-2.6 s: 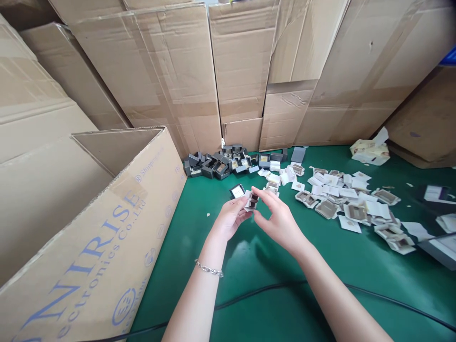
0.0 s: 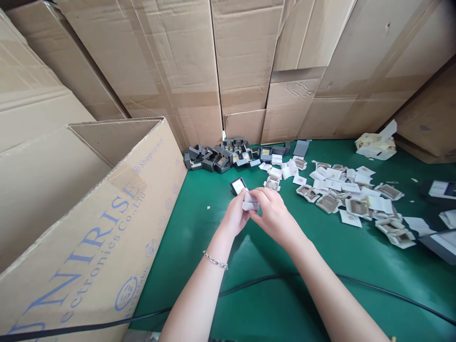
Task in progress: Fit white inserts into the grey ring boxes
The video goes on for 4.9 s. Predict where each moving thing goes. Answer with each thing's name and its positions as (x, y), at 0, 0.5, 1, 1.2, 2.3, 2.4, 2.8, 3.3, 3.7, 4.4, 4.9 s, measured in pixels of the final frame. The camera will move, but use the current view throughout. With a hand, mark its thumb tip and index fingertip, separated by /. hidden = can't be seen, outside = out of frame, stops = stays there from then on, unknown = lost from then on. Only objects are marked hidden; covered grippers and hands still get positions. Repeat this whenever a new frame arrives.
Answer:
grey ring box with white lid lining: (239, 188) (241, 187) (245, 195) (246, 195) (240, 198) (240, 199) (244, 196) (247, 192) (252, 192) (249, 190) (254, 190)
white folded ring insert: (250, 201) (250, 200) (263, 188) (265, 189) (245, 203) (245, 203) (245, 202) (246, 195) (250, 199) (257, 195) (255, 196)
left hand: (246, 187)/(252, 196) (240, 191)/(241, 188) (255, 200)/(239, 189) (256, 204)/(240, 188) (241, 198)/(241, 189) (241, 199)/(242, 189) (242, 193)/(244, 194) (242, 189)/(242, 182) (244, 191)/(245, 184) (240, 185)/(248, 185) (253, 194)/(254, 186)
right hand: (256, 208)/(248, 197) (252, 208)/(249, 196) (262, 186)/(262, 184) (264, 186)/(265, 186) (250, 209)/(246, 197) (249, 211)/(244, 199) (247, 210)/(244, 197) (252, 202)/(251, 196) (250, 207)/(249, 192) (253, 202)/(257, 189) (250, 205)/(254, 191)

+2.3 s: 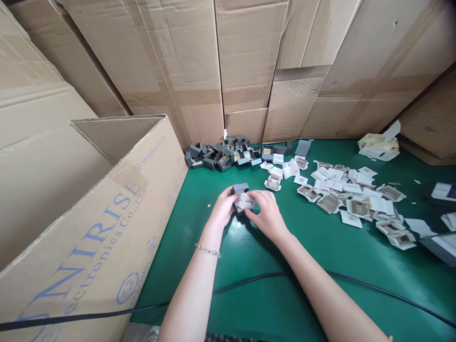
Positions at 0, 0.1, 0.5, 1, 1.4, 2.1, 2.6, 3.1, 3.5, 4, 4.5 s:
grey ring box with white lid lining: (241, 197) (241, 197) (245, 194) (248, 191) (253, 191) (249, 188) (253, 189) (255, 188) (254, 190) (251, 193) (252, 195)
white folded ring insert: (245, 201) (245, 202) (246, 201) (247, 194) (250, 198) (258, 194) (256, 195) (253, 196) (252, 198) stops
left hand: (242, 196)/(242, 188) (241, 197)/(243, 188) (243, 191)/(245, 193) (242, 188)/(243, 181) (245, 189)/(246, 183) (241, 183)/(249, 184) (254, 193)/(255, 185) (253, 196)/(256, 185) (250, 197)/(253, 186) (243, 187)/(241, 181) (244, 188)/(240, 182)
right hand: (251, 208)/(246, 196) (249, 210)/(244, 198) (247, 208)/(245, 196) (252, 201)/(251, 195) (250, 206)/(250, 191) (253, 201)/(257, 188) (251, 204)/(254, 190) (249, 204)/(252, 189) (252, 205)/(247, 198) (250, 204)/(245, 199) (249, 204)/(245, 202)

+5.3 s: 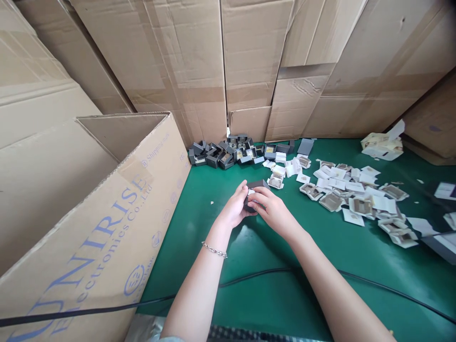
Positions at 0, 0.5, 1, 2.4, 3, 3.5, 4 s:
white folded ring insert: (251, 194) (250, 199) (248, 199) (260, 202) (261, 202) hidden hidden
left hand: (246, 185)/(247, 179) (246, 184)/(247, 178) (241, 182)/(246, 177) (261, 191)/(258, 188) (259, 190)/(259, 188) (257, 188)/(256, 190) (259, 189)/(259, 192)
right hand: (252, 202)/(247, 204) (249, 202)/(246, 195) (246, 202)/(242, 195) (262, 191)/(261, 190) (266, 195)/(260, 193) (261, 196)/(259, 199) (264, 197)/(262, 201)

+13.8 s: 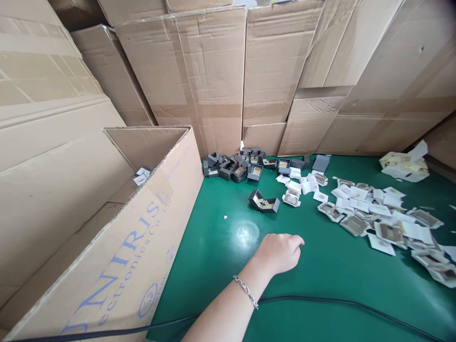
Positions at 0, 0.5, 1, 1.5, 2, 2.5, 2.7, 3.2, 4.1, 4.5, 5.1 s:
grey ring box: (264, 202) (264, 202) (264, 202) (268, 203) (256, 209) (259, 210) (258, 210) (258, 209) (271, 215) (273, 216) (275, 222)
flat white lid insert: (283, 179) (283, 179) (283, 179) (283, 179) (283, 179) (279, 179) (277, 180) (272, 181) (273, 212) (276, 215) (277, 219)
left hand: (295, 246)/(304, 246) (295, 246)/(304, 247) (253, 209)/(252, 204) (257, 205)/(248, 199) (255, 205)/(253, 201) (263, 212)/(256, 203) (263, 212)/(255, 203) (264, 213)/(255, 203) (272, 208)/(269, 204) (274, 211)/(271, 206) (276, 214)/(275, 214)

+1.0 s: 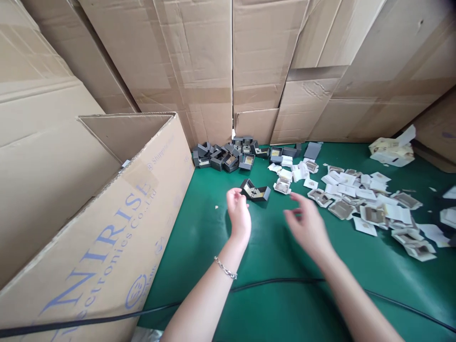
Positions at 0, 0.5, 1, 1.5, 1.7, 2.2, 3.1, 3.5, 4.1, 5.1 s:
grey ring box: (255, 191) (258, 192) (247, 198) (249, 199) (249, 199) (249, 199) (261, 204) (263, 205) stops
flat white lid insert: (274, 168) (274, 168) (274, 168) (270, 169) (268, 169) (264, 169) (264, 200) (267, 203) (268, 208) (261, 204)
left hand: (243, 198)/(242, 193) (248, 195)/(239, 189) (245, 194)/(244, 191) (253, 201)/(247, 192) (253, 201)/(246, 193) (255, 202)/(246, 192) (263, 197)/(260, 193) (264, 200)/(262, 194) (266, 203)/(265, 203) (267, 211)/(263, 200)
right hand: (277, 211)/(279, 192) (256, 197)/(266, 187) (289, 184)/(286, 180) (276, 171)/(275, 173) (273, 171)/(273, 173) (274, 170)/(272, 173) (265, 204)/(266, 208) (266, 208)/(268, 207) (262, 217)/(261, 210) (268, 206)/(268, 208)

